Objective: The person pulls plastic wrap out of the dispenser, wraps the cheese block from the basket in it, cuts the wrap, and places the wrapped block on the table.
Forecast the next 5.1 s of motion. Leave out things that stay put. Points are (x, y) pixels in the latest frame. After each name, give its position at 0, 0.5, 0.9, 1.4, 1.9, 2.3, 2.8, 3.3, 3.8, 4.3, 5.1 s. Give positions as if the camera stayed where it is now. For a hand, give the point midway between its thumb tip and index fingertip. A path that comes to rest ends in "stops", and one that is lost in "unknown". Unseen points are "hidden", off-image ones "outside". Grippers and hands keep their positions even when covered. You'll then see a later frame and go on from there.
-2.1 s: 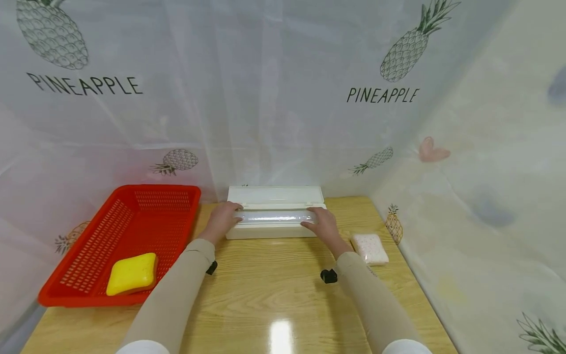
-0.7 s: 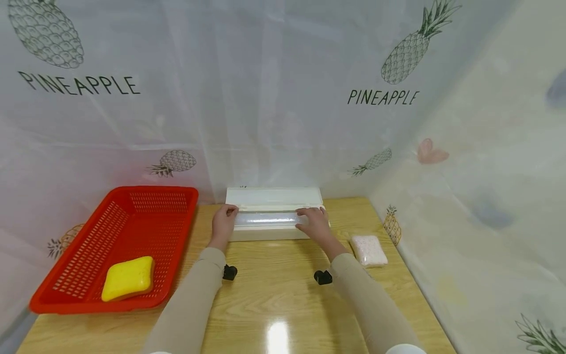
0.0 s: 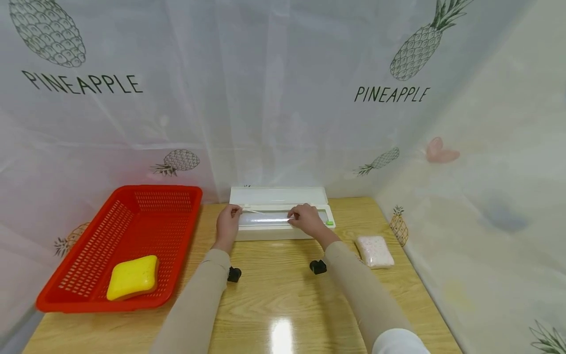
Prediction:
clear plastic wrap sheet: (270, 215) (273, 214) (275, 214) (279, 215) (278, 213) (280, 212) (281, 204) (282, 192) (284, 178) (287, 176) (289, 209)
left hand: (240, 211) (241, 211) (239, 211) (238, 212) (234, 204) (233, 197) (231, 180) (227, 152) (224, 121) (223, 124) (215, 200)
right hand: (289, 222) (304, 221) (308, 220) (320, 219) (323, 208) (326, 200) (331, 182) (338, 156) (346, 126) (357, 140) (382, 206)

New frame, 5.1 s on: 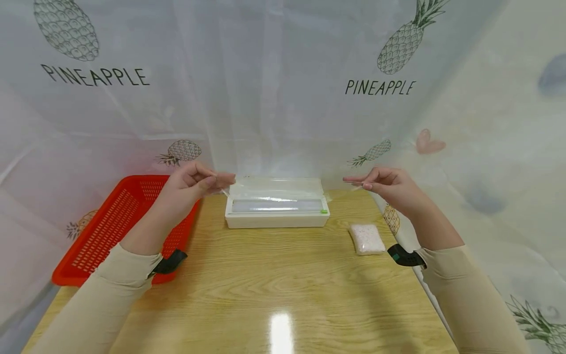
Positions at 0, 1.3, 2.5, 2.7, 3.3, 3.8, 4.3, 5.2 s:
yellow cheese block: (139, 252) (139, 252) (139, 252) (139, 252) (139, 252) (141, 256) (139, 256) (201, 214)
clear plastic wrap sheet: (283, 192) (279, 257) (278, 264) stops
left hand: (216, 182) (229, 312) (219, 279) (202, 252) (164, 235) (157, 252) (146, 248) (197, 211)
right hand: (367, 189) (340, 293) (312, 265) (297, 254) (261, 265) (257, 275) (255, 263) (263, 256)

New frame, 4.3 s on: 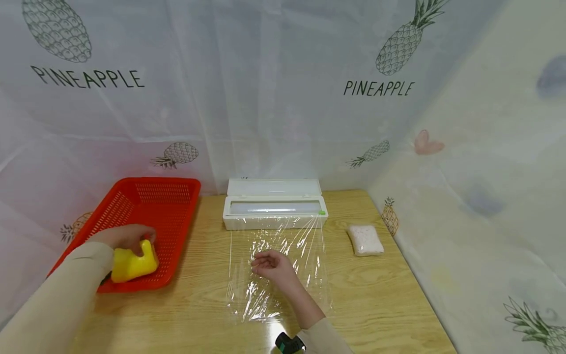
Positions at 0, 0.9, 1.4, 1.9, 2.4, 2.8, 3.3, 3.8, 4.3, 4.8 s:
yellow cheese block: (134, 263) (199, 219) (253, 242) (277, 257) (279, 273) (278, 273) (277, 270) (277, 272) stops
left hand: (142, 253) (195, 215) (243, 235) (261, 255) (265, 277) (265, 278) (264, 274) (263, 277) (261, 280) (227, 270)
right hand: (254, 268) (262, 260) (275, 260) (291, 268) (294, 281) (294, 283) (292, 278) (292, 281) (298, 282) (329, 274)

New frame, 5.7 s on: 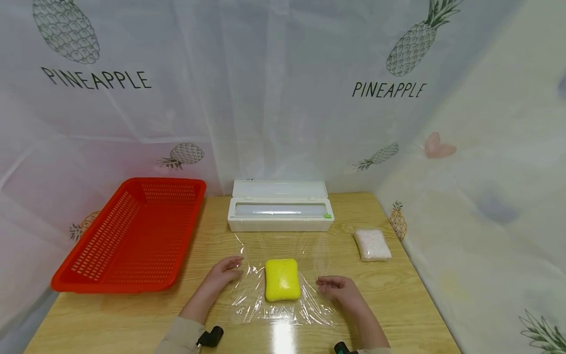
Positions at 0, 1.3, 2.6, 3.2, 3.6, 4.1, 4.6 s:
left hand: (241, 270) (240, 304) (233, 337) (232, 334) (234, 314) (237, 293) (236, 289)
right hand: (321, 289) (330, 315) (342, 331) (344, 328) (342, 304) (338, 287) (341, 287)

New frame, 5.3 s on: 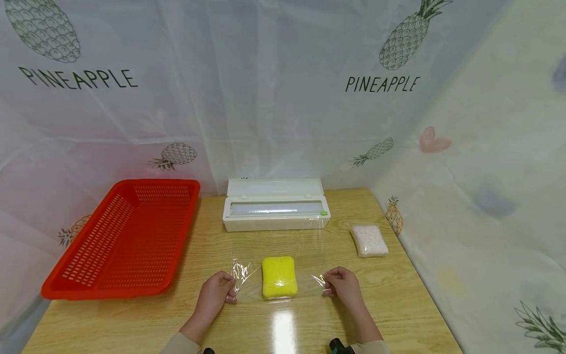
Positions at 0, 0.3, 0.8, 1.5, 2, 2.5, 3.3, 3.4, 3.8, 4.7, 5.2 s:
left hand: (234, 287) (235, 287) (234, 286) (231, 287) (231, 292) (233, 290) (235, 292) (235, 292) (234, 299) (229, 288) (259, 294)
right hand: (328, 281) (327, 281) (329, 282) (333, 283) (334, 282) (331, 283) (329, 290) (329, 290) (330, 292) (332, 288) (297, 298)

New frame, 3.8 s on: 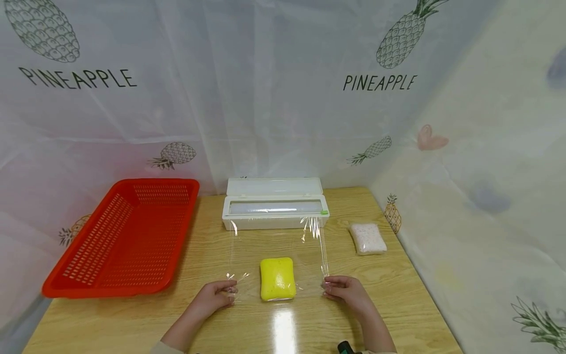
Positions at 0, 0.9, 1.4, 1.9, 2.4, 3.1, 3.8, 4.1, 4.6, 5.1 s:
yellow cheese block: (278, 278) (278, 278) (278, 278) (278, 279) (277, 279) (276, 273) (279, 259) (278, 254) (277, 248) (277, 244)
clear plastic wrap sheet: (278, 260) (277, 260) (277, 260) (277, 260) (277, 260) (278, 256) (279, 249) (279, 245) (278, 242) (278, 240)
left hand: (234, 297) (228, 286) (259, 292) (264, 292) (262, 290) (272, 289) (269, 264) (270, 258) (272, 252) (280, 253)
right hand: (328, 290) (331, 285) (296, 295) (283, 298) (278, 299) (279, 284) (293, 265) (285, 270) (284, 253) (285, 245)

